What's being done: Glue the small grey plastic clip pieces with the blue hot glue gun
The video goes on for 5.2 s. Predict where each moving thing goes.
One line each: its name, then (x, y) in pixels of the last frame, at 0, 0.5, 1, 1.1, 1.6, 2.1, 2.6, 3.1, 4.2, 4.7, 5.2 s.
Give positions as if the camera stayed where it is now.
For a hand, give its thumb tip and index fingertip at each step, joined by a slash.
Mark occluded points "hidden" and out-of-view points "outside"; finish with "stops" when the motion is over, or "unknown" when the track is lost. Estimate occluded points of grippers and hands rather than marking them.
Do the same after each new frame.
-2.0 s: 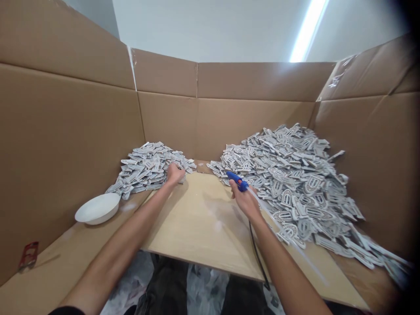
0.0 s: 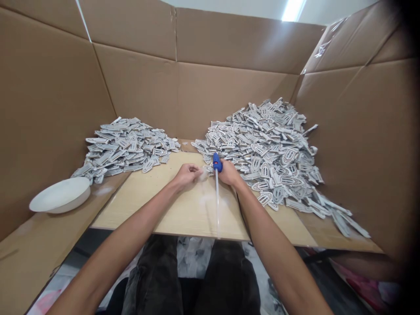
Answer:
blue hot glue gun: (217, 163) (219, 157) (227, 157) (227, 156) (221, 158) (219, 158) hidden hidden (212, 161) (210, 163) (204, 164)
small grey plastic clip: (204, 174) (207, 170) (207, 168) (205, 167) (197, 170) (204, 170) (204, 170) (203, 171) (194, 161) stops
left hand: (209, 171)/(202, 172) (206, 170)/(205, 166) (204, 169)/(204, 173) (203, 168)/(202, 172) (201, 159)/(196, 162) (209, 179)/(211, 172) (213, 178)/(211, 173) (212, 177)/(209, 175) (199, 169)/(199, 160) (201, 166)/(198, 160) (201, 164)/(195, 159)
right hand: (216, 171)/(215, 167) (211, 166)/(215, 166) (219, 164)/(223, 163) (219, 163)/(223, 162) (213, 163)/(220, 164) (210, 162)/(215, 161) unknown

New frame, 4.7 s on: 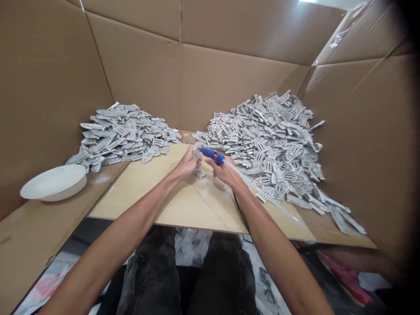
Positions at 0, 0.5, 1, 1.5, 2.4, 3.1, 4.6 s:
blue hot glue gun: (213, 155) (206, 156) (216, 152) (214, 153) (210, 156) (220, 151) (230, 148)
small grey plastic clip: (196, 152) (195, 152) (194, 151) (196, 154) (195, 158) (204, 160) hidden
left hand: (202, 158)/(199, 152) (202, 156)/(197, 151) (195, 151)/(193, 155) (198, 151)/(197, 156) (198, 152)/(196, 158) (208, 157)/(203, 165) (165, 123)/(164, 121)
right hand: (204, 157)/(210, 168) (199, 159)/(207, 163) (210, 152)/(213, 167) (208, 154)/(215, 170) (202, 157)/(211, 168) (205, 156)/(212, 159) (222, 151)/(223, 155)

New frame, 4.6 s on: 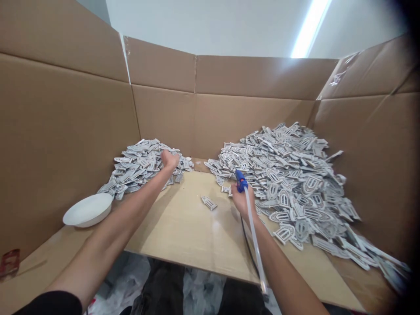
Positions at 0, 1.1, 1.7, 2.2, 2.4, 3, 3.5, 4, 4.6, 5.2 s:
blue hot glue gun: (241, 180) (219, 197) (230, 185) (231, 183) (232, 183) (234, 184) (235, 182) (234, 183) (229, 183) (229, 182)
small grey plastic clip: (209, 203) (197, 184) (211, 192) (213, 193) (213, 194) (212, 191) (213, 191) (214, 191) (212, 192) (209, 187)
left hand: (181, 154)/(180, 153) (196, 179)/(195, 186) (218, 195)/(216, 194) (215, 194)/(215, 186) (218, 195)/(216, 190) (217, 187)/(211, 188) (218, 191)/(214, 187) (218, 193)/(215, 185) (220, 190)/(214, 187) (215, 184)/(212, 186)
right hand: (233, 182)/(234, 187) (219, 215)/(218, 206) (222, 196)/(226, 191) (223, 194)/(226, 191) (223, 194)/(227, 190) (223, 193)/(227, 192) (229, 190)/(231, 189) (223, 191)/(228, 190) (220, 191)/(226, 188) (220, 183)/(223, 187)

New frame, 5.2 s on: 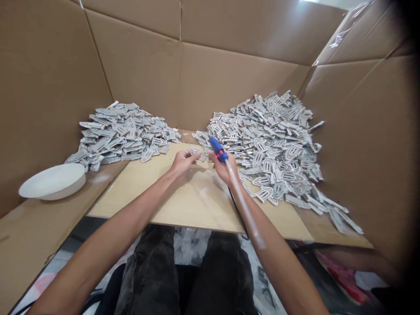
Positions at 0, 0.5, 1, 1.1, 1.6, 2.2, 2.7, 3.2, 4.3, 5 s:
blue hot glue gun: (218, 149) (214, 153) (212, 154) (212, 154) (205, 159) (218, 150) (213, 155) (213, 156) (225, 148) (224, 155)
left hand: (203, 152)/(200, 155) (201, 162)/(200, 155) (203, 162)/(201, 155) (203, 161)/(201, 155) (200, 163)/(197, 156) (197, 152)/(195, 158) (196, 153)/(193, 157) (196, 153)/(194, 157) (165, 130)/(164, 127) (197, 178)/(197, 173)
right hand: (209, 150)/(211, 156) (209, 154)/(208, 166) (205, 156)/(205, 166) (205, 156)/(205, 167) (198, 162)/(207, 166) (211, 150)/(212, 166) (206, 155)/(211, 172) (206, 158)/(215, 174) (218, 146)/(219, 159) (216, 162)/(223, 158)

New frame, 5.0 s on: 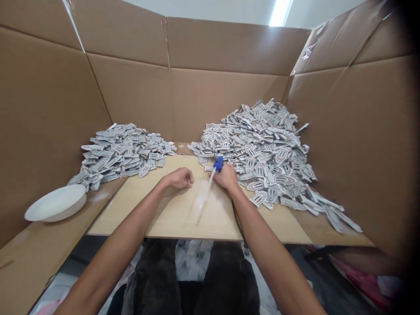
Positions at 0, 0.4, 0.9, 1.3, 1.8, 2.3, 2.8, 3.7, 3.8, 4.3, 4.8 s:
blue hot glue gun: (218, 164) (209, 167) (207, 162) (202, 169) (210, 160) (213, 159) (212, 159) (215, 158) (211, 159) stops
left hand: (193, 189)/(192, 184) (195, 172)/(192, 170) (195, 167)/(191, 171) (188, 166)/(186, 169) (202, 171)/(199, 170) (200, 169)/(194, 168) (203, 172)/(197, 167) stops
right hand: (211, 172)/(218, 167) (212, 173)/(210, 169) (196, 174)/(201, 170) (200, 181)/(201, 178) (203, 170)/(206, 169) (201, 168)/(207, 167) (199, 170)/(205, 168) (203, 165)/(208, 163) (200, 167)/(206, 164) (202, 169)/(205, 166) (202, 166)/(209, 167)

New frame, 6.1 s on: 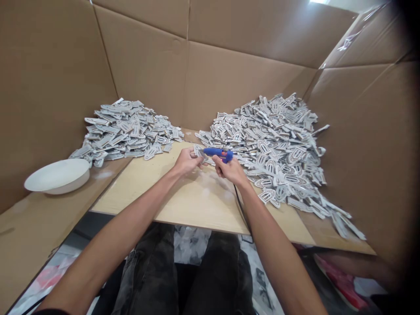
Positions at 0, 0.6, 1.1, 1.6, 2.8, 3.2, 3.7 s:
blue hot glue gun: (218, 153) (212, 159) (223, 149) (227, 149) (219, 152) stops
left hand: (208, 158)/(205, 154) (204, 161)/(202, 155) (197, 157)/(197, 154) (198, 159)/(195, 155) (202, 152)/(197, 150) stops
right hand: (211, 154)/(218, 170) (203, 160)/(210, 168) (215, 150)/(220, 162) (218, 147)/(221, 163) (213, 152)/(214, 168) stops

